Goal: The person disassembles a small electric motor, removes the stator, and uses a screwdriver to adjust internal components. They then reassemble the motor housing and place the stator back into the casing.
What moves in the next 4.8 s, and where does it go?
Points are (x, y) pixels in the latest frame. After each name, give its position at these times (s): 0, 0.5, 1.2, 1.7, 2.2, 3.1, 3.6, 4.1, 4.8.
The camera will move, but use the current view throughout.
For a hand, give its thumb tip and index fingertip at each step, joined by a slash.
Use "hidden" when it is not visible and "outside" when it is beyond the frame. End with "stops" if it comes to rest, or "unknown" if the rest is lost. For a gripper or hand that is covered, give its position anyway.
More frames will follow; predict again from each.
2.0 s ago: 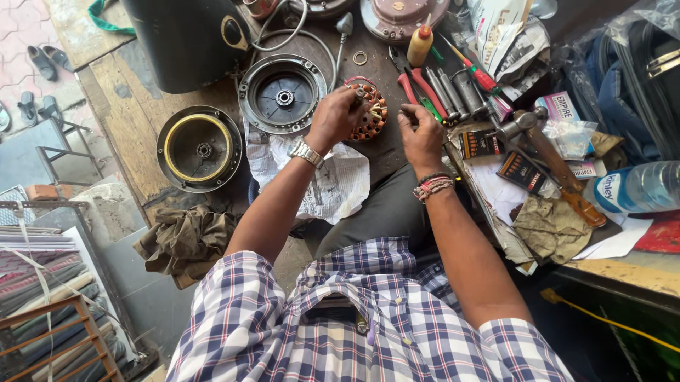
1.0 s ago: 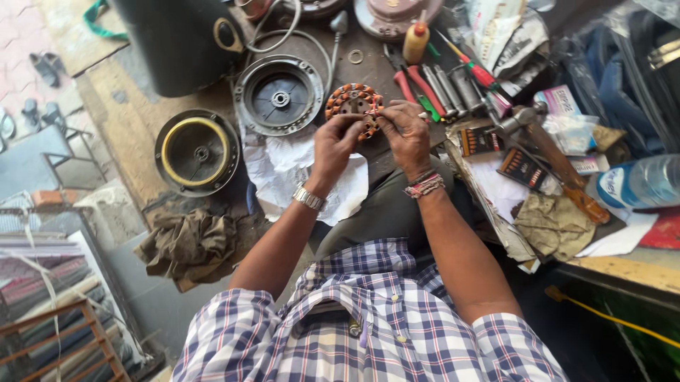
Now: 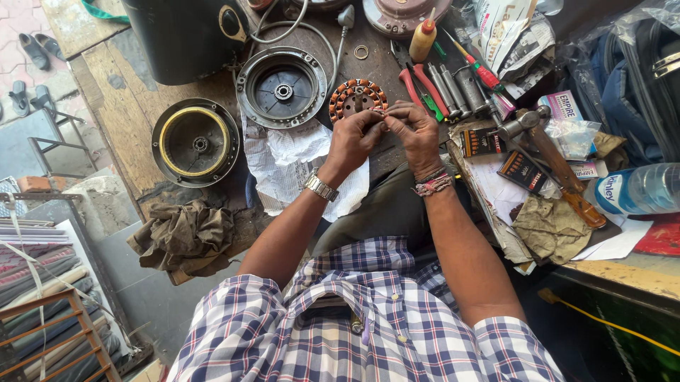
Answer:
left hand: (383, 126)/(383, 119) (378, 124)/(377, 121) (369, 121)/(366, 117) (375, 120)/(371, 120) (367, 124)/(367, 117) (357, 127)/(356, 119) (360, 123)/(359, 116) (355, 120)/(354, 114) (364, 110)/(369, 107)
right hand: (389, 119)/(388, 114) (383, 116)/(382, 109) (375, 123)/(374, 105) (379, 115)/(381, 111) (371, 119)/(373, 109) (491, 305)/(509, 309) outside unknown

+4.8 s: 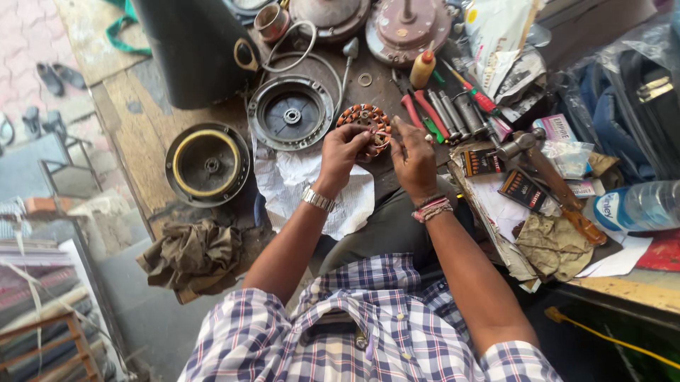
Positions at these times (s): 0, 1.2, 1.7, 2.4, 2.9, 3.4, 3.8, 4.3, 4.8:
left hand: (368, 132)/(372, 130) (367, 146)/(369, 139) (364, 147)/(367, 148) (367, 141)/(368, 136) (369, 146)/(371, 141) (367, 143)/(368, 136) (367, 147)/(370, 142) stops
right hand: (392, 136)/(396, 113) (371, 145)/(372, 139) (370, 149)/(372, 137) (373, 143)/(377, 135) (372, 141)/(379, 137) (374, 146)/(376, 136) (369, 146)/(374, 144) (375, 150)/(374, 140) (377, 139)/(381, 136)

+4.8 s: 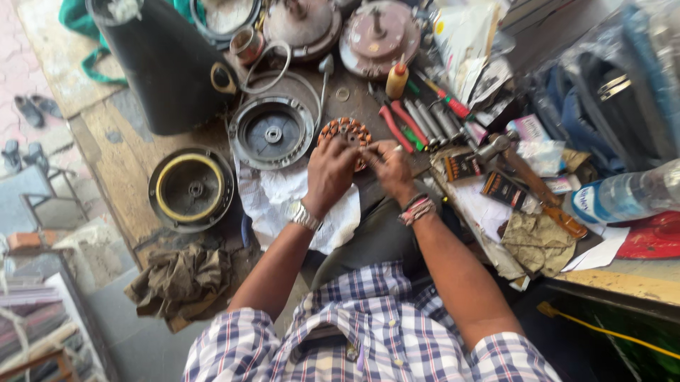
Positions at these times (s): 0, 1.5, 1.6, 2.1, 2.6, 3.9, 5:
left hand: (355, 159)/(357, 153) (358, 176)/(338, 135) (357, 175)/(335, 132) (365, 169)/(331, 123) (363, 170)/(328, 123) (360, 168)/(329, 128) (362, 169)/(332, 128)
right hand: (360, 150)/(364, 147) (364, 159)/(367, 155) (363, 163)/(364, 161) (365, 158)/(367, 157) (359, 155)/(363, 152) (351, 139)/(356, 134) (376, 136)/(378, 129)

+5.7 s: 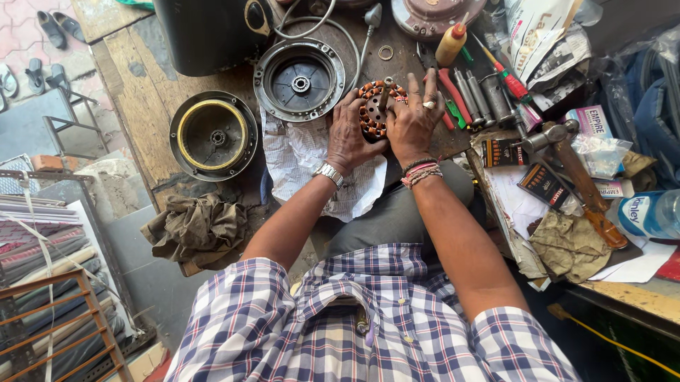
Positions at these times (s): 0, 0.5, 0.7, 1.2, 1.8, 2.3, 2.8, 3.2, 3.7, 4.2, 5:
left hand: (386, 140)/(363, 94) (389, 140)/(365, 95) (387, 140)/(364, 95) (388, 140)/(364, 96) (387, 138)/(365, 94) (388, 137)/(367, 93) (387, 137)/(366, 94) (387, 137)/(366, 96) (386, 134)/(369, 93) (391, 95)/(392, 79) (389, 92)/(386, 72)

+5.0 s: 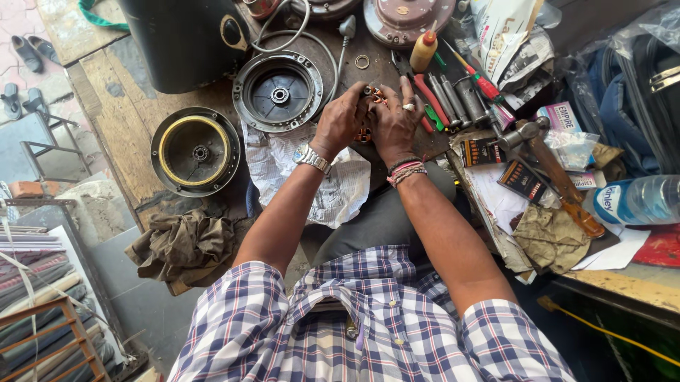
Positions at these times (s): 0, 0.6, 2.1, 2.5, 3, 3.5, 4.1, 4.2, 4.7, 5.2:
small green-handled screwdriver: (439, 59) (439, 59) (390, 111) (377, 119) (372, 114) (380, 118) (376, 111) (375, 111) (399, 114) (426, 117)
left hand: (369, 100)/(365, 81) (363, 95)/(361, 84) (371, 98)/(370, 75) (368, 98)/(369, 76) (368, 99)/(368, 76) (367, 100)/(367, 77) (369, 99)/(368, 78) (369, 99)/(368, 78) (367, 102)/(364, 87) (371, 118)/(370, 106)
right hand: (368, 103)/(370, 104) (432, 73)/(438, 63) (393, 117)/(400, 108) (375, 127)/(381, 114) (369, 120)/(377, 108) (379, 126)/(388, 115) (375, 118)/(383, 106) (374, 117)/(382, 105) (394, 118)/(403, 111) (417, 112)/(424, 104)

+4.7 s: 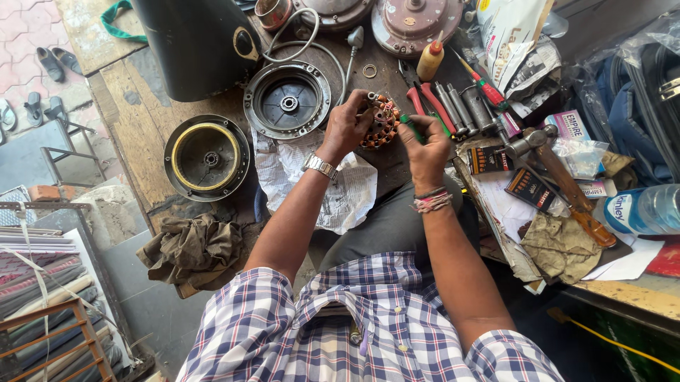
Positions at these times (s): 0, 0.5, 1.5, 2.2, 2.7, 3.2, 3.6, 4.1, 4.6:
small green-handled screwdriver: (406, 122) (433, 125) (423, 111) (415, 105) (414, 106) (423, 104) (421, 108) (416, 105) (414, 108)
left hand: (375, 110)/(372, 96) (378, 125)/(377, 114) stops
right hand: (401, 126)/(410, 119) (423, 120)/(431, 112) (418, 105)/(428, 101) (408, 97)/(419, 97) (415, 96)/(416, 99) (426, 92)/(429, 93) (421, 99)/(425, 100) (413, 100)/(421, 97) (417, 99)/(416, 99)

